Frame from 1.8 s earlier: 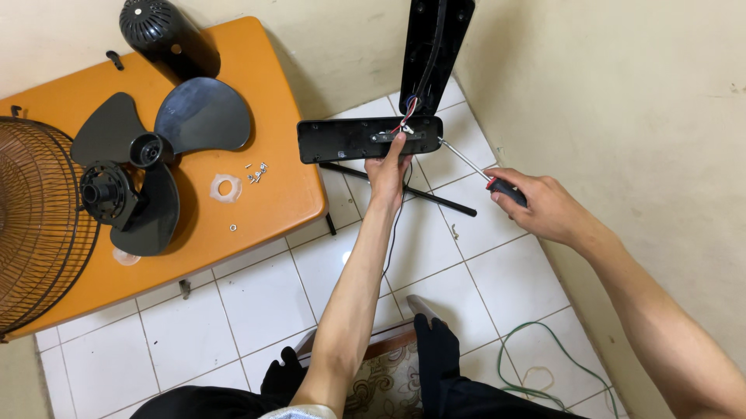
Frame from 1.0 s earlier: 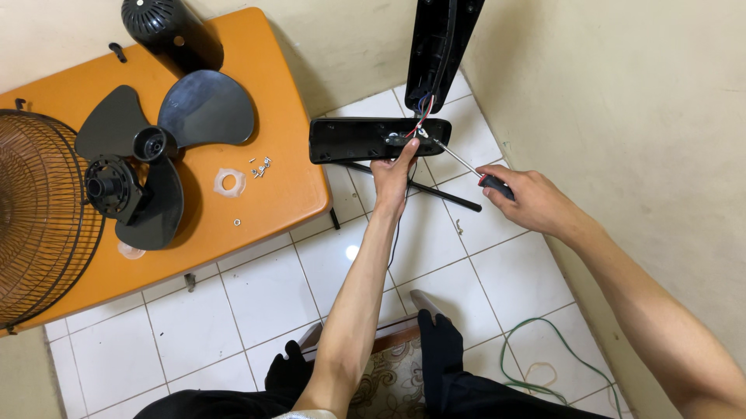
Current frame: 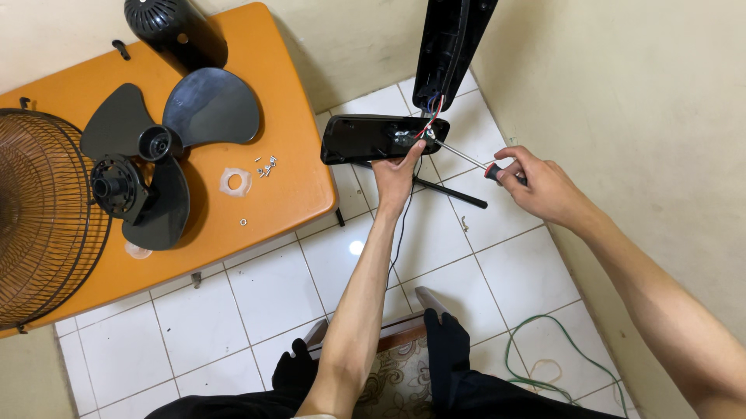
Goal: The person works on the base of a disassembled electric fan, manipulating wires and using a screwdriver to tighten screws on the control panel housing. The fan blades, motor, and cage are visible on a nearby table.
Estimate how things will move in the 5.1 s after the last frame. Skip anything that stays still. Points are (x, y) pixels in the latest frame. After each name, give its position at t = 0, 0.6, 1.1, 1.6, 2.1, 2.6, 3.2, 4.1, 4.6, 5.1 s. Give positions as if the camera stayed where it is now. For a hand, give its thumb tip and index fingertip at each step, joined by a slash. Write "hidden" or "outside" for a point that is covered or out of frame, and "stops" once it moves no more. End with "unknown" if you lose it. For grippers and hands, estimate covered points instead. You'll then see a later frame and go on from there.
red and black screwdriver: (485, 168) (478, 170) (477, 173) (477, 175) (481, 181) (481, 182) (482, 187) (490, 168) (485, 149) (479, 146)
right hand: (499, 176)/(497, 156) (488, 189)/(498, 169) (483, 192)/(494, 177) (481, 189)/(492, 176) (487, 177)/(486, 183) (488, 177)/(478, 188) (488, 177)/(480, 198) (512, 201)/(503, 156) (512, 170)/(511, 146) (502, 163)/(502, 135)

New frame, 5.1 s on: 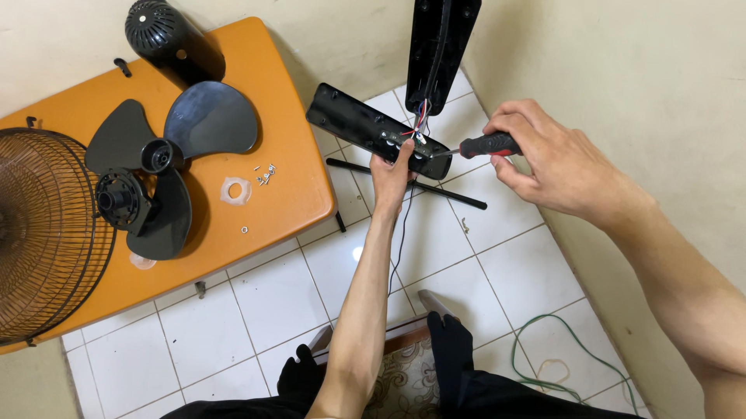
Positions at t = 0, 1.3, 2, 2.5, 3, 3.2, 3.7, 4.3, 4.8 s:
red and black screwdriver: (471, 148) (469, 149) (460, 151) (443, 154) (428, 164) (425, 169) stops
black control panel cover: (378, 130) (364, 125) (368, 86) (380, 76) (376, 76) (375, 79) (376, 83) (381, 84) (383, 86)
left hand: (409, 140)/(406, 143) (399, 141)/(395, 143) (379, 116)/(367, 107) (360, 102)/(369, 98) (357, 119)/(358, 93) (360, 124)/(359, 97) (362, 129)/(359, 99) (366, 131)/(362, 99) (366, 134)/(362, 102)
right hand: (495, 164)/(494, 136) (498, 148)/(513, 125) (498, 170)/(502, 136) (483, 152)/(472, 155) (456, 189)/(455, 174) (443, 198)/(451, 166) (435, 187)/(441, 172) (433, 188)/(444, 174) (430, 184)/(434, 174)

